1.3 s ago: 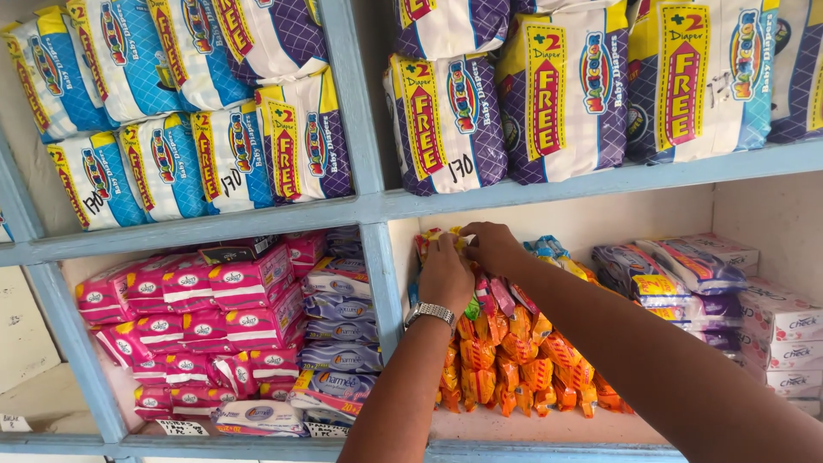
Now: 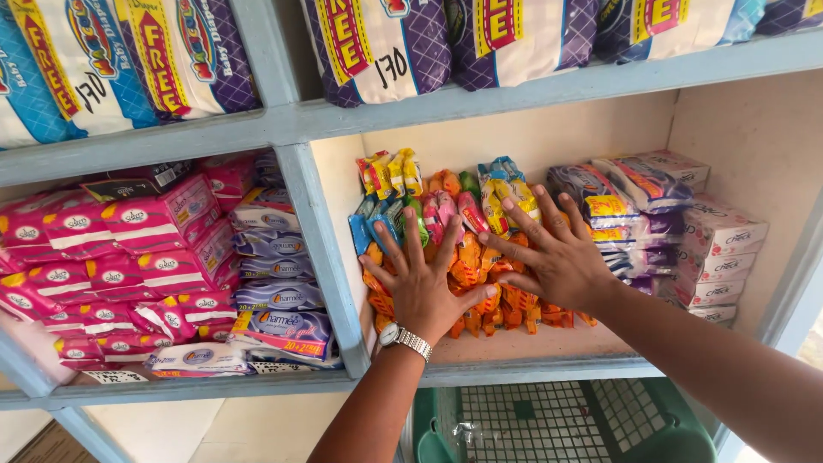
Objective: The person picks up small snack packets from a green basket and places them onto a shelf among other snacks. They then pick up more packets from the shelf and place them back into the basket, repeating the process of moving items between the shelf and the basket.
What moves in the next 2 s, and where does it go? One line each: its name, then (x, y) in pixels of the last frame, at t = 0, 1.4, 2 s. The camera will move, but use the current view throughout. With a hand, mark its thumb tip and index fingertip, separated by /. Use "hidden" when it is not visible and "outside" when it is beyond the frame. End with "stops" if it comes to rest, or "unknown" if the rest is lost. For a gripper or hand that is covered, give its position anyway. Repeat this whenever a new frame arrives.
left hand: (496, 295)/(457, 219) (430, 319)/(432, 311) (444, 367)/(440, 358)
right hand: (499, 283)/(482, 236) (560, 314)/(542, 296) (583, 347)/(575, 330)

